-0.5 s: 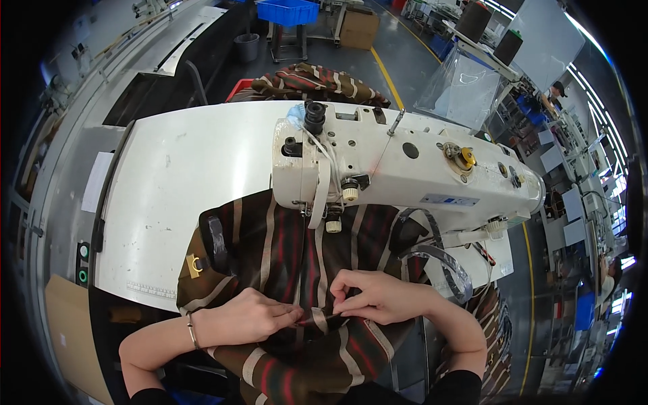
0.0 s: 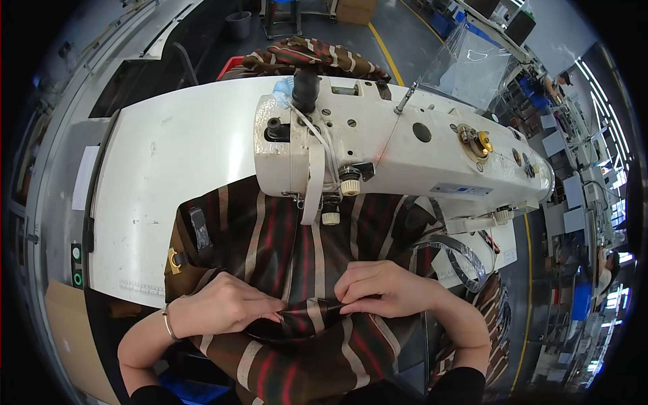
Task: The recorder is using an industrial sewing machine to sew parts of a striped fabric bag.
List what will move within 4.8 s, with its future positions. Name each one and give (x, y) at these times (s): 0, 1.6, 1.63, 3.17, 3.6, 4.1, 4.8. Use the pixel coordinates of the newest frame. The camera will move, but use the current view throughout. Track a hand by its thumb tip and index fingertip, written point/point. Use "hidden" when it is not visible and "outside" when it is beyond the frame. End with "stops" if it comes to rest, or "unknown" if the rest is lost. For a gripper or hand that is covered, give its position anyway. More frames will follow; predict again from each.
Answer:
brown striped fabric bag: (304, 294) (304, 296) (304, 295) (327, 282) (317, 290) (308, 293) (310, 292)
left hand: (274, 322)/(275, 310) (265, 304)/(259, 296) (264, 302)/(256, 294) (326, 291)/(333, 266) (298, 303)/(317, 274) (255, 309)/(275, 268) (257, 319)/(278, 293)
right hand: (346, 314)/(352, 304) (355, 305)/(344, 283) (357, 301)/(347, 279) (428, 258)/(431, 246) (344, 310)/(353, 310) (328, 328)/(308, 304) (337, 315)/(326, 298)

